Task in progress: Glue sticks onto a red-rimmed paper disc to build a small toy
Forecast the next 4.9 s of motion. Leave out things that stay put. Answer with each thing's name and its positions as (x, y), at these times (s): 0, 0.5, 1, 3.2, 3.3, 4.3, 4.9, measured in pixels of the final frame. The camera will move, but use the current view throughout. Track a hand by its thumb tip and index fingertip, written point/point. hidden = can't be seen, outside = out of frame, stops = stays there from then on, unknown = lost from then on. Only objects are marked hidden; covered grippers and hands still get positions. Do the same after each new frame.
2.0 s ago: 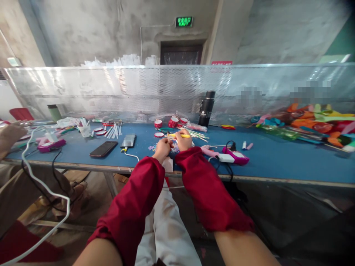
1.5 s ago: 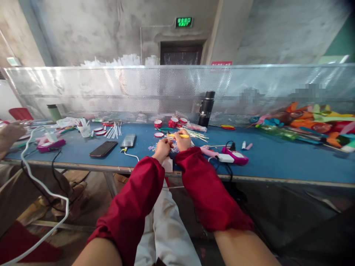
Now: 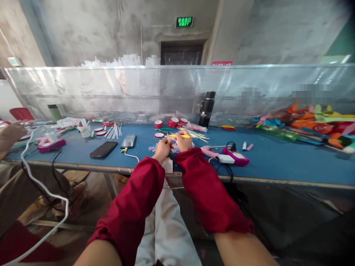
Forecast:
right hand: (175, 130)/(176, 130) (175, 131)/(176, 130) (176, 130)/(176, 130) (172, 133)/(175, 137) stops

